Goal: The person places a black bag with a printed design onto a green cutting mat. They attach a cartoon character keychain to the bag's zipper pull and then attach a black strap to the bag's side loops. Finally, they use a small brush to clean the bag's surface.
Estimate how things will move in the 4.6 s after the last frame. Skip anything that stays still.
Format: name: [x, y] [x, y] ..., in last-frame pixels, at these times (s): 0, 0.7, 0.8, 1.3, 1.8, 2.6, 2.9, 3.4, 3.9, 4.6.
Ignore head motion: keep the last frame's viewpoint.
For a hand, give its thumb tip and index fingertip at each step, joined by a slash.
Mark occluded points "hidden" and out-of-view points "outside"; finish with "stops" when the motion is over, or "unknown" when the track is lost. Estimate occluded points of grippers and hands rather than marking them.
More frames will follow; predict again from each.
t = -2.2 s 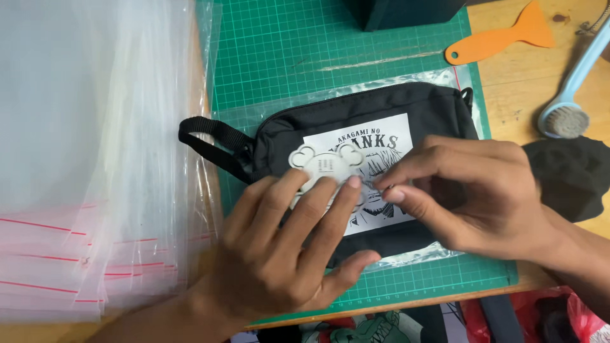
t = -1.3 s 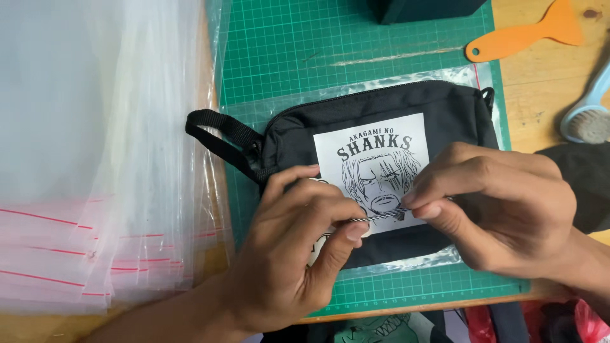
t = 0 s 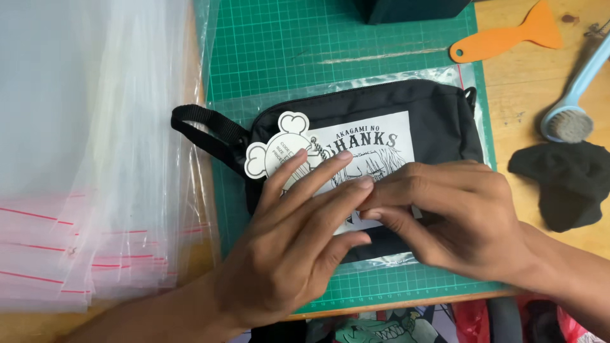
black zip pouch with Shanks print: [365, 171] [365, 171] [365, 171] [365, 171] [358, 174] [345, 178] [333, 156] [307, 184] [295, 191] [296, 191]
cartoon skull-and-crossbones tag with string: [289, 160] [282, 154] [281, 154] [292, 167] [374, 173] [524, 185] [526, 169] [530, 138] [473, 154] [475, 303]
left hand: [363, 234]/[361, 188] [339, 201]/[348, 199] [342, 202]/[346, 201] [348, 221]/[355, 214] [309, 158]/[270, 91] [232, 197]/[281, 209] [221, 168]/[244, 201] [349, 198]/[318, 112] [384, 177]/[354, 170] [357, 161]/[382, 172]
right hand: [373, 212]/[369, 204] [366, 212]/[373, 199] [365, 212]/[368, 195] [380, 228]/[363, 218] outside [489, 126]/[514, 142] [519, 107]/[531, 126] [442, 155]/[465, 174] [417, 197]/[410, 198] [408, 289]/[408, 288]

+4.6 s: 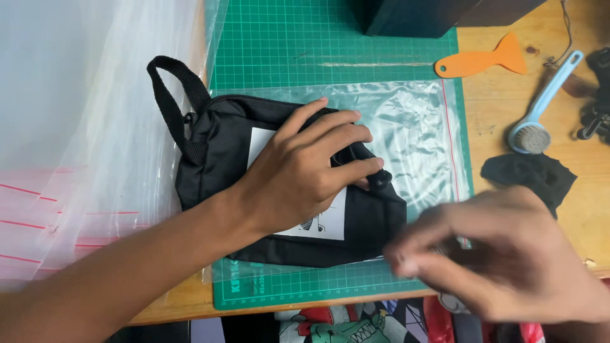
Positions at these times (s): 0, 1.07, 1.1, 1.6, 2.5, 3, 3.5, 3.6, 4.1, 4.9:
cartoon skull-and-crossbones tag with string: [457, 272] [426, 236] stops
left hand: [351, 155]/[373, 165] [359, 150]/[371, 148] [360, 151]/[371, 148] [364, 152]/[369, 154] [355, 147]/[374, 149] [363, 152]/[375, 148] [362, 154]/[375, 151] [362, 153]/[376, 152] [363, 156]/[378, 150] [359, 146]/[357, 150]
right hand: [399, 261]/[397, 264] [376, 170]/[382, 136] [377, 169]/[382, 136] [372, 171]/[380, 127] [372, 176]/[380, 124] [375, 175]/[391, 110] [373, 173]/[392, 127] [372, 171]/[394, 132] [365, 166]/[404, 140] [366, 167]/[374, 151]

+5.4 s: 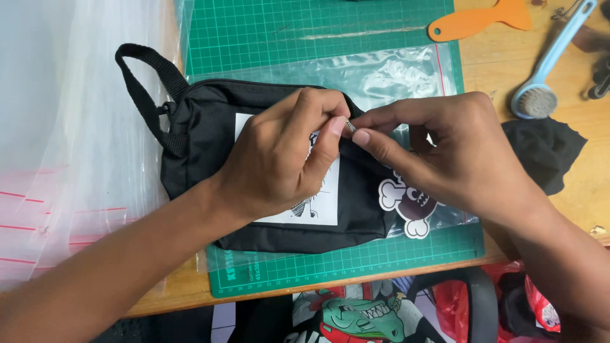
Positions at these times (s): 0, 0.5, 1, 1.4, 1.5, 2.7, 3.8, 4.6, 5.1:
cartoon skull-and-crossbones tag with string: [415, 199] [415, 195] [418, 192] [410, 191] [408, 193] [341, 53] [381, 94] [360, 92] [362, 93]
left hand: [338, 121]/[342, 115] [340, 115]/[334, 87] [387, 159]/[395, 155] [383, 157]/[375, 159] [380, 152]/[380, 153] [338, 99]/[344, 104] [343, 115]/[348, 98] [343, 120]/[349, 112] [343, 121]/[346, 112]
right hand: [359, 140]/[355, 130] [366, 133]/[371, 140] [376, 131]/[374, 131] [377, 129]/[379, 135] [378, 126]/[379, 134] [344, 139]/[348, 130] [363, 117]/[373, 113] [358, 116]/[366, 115] [359, 111]/[356, 103]

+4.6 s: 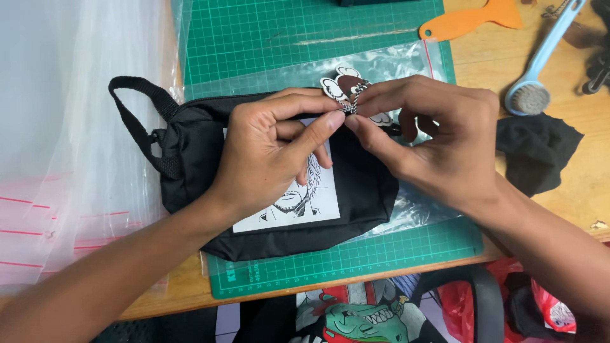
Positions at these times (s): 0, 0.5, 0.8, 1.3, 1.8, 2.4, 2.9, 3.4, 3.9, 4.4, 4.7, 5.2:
cartoon skull-and-crossbones tag with string: [355, 93] [356, 93] [359, 94] [365, 94] [374, 95] [375, 88] [379, 91] [381, 98] [389, 108] [384, 107] [384, 105] [397, 107]
left hand: [339, 121]/[345, 113] [339, 121]/[342, 113] [339, 122]/[337, 118] [347, 116]/[345, 121] [351, 121]/[350, 123] [348, 114]/[350, 112] [351, 125]/[353, 126] [357, 127]/[359, 123] [363, 137]/[360, 131] [366, 137]/[362, 133] [366, 136]/[367, 136] [367, 146]/[369, 147]
right hand: [354, 117]/[361, 115] [355, 112]/[352, 104] [350, 117]/[349, 105] [357, 107]/[359, 104] [371, 128]/[363, 131] [367, 104]/[368, 105] [372, 90]/[387, 110] [377, 119]/[377, 110] [383, 128]/[384, 119] [374, 124]/[380, 116] [371, 126]/[382, 116] [383, 138]/[385, 132]

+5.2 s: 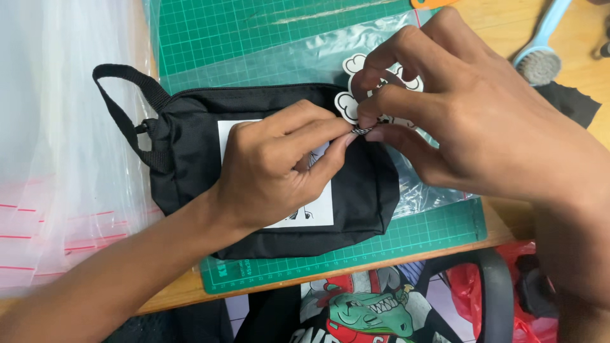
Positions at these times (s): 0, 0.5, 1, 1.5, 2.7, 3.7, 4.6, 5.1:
cartoon skull-and-crossbones tag with string: [377, 90] [375, 95] [368, 94] [371, 88] [378, 107] [387, 95] [404, 87] [443, 87]
left hand: [348, 134]/[349, 135] [344, 123]/[346, 125] [346, 121]/[344, 114] [344, 125]/[342, 130] [344, 121]/[343, 127] [349, 133]/[338, 133] [346, 128]/[347, 131] [339, 134]/[339, 144]
right hand: [366, 125]/[366, 118] [366, 120]/[370, 114] [366, 116]/[371, 113] [366, 105]/[366, 105] [374, 130]/[368, 138] [372, 136]/[367, 122] [388, 146]/[386, 106] [411, 107]/[419, 98]

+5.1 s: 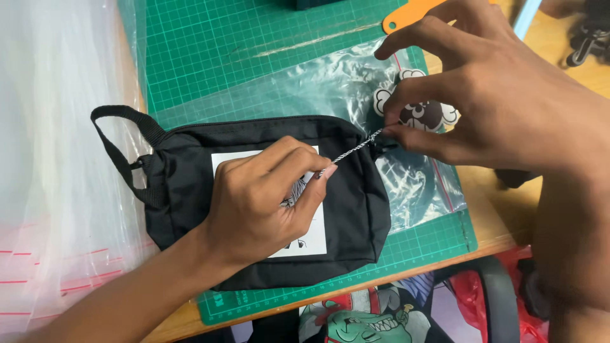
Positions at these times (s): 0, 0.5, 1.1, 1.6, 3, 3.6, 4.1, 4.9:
black zip pouch with Shanks print: [267, 202] [267, 202] [268, 203] [266, 206] [264, 209] [264, 209] [246, 216] [254, 215]
cartoon skull-and-crossbones tag with string: [417, 110] [429, 112] [431, 142] [429, 136] [395, 103] stops
light blue brush: [526, 19] [526, 19] [526, 19] [526, 19] [526, 19] [494, 41] [387, 81] [226, 135]
left hand: [320, 164]/[320, 173] [323, 155]/[309, 165] [329, 157]/[300, 155] [318, 166]/[300, 167] [321, 201]/[311, 118] [220, 231]/[201, 182] [142, 198]/[124, 181] [151, 186]/[143, 169]
right hand: [388, 132]/[395, 123] [398, 135]/[409, 129] [395, 140]/[390, 112] [407, 116]/[388, 94] unknown

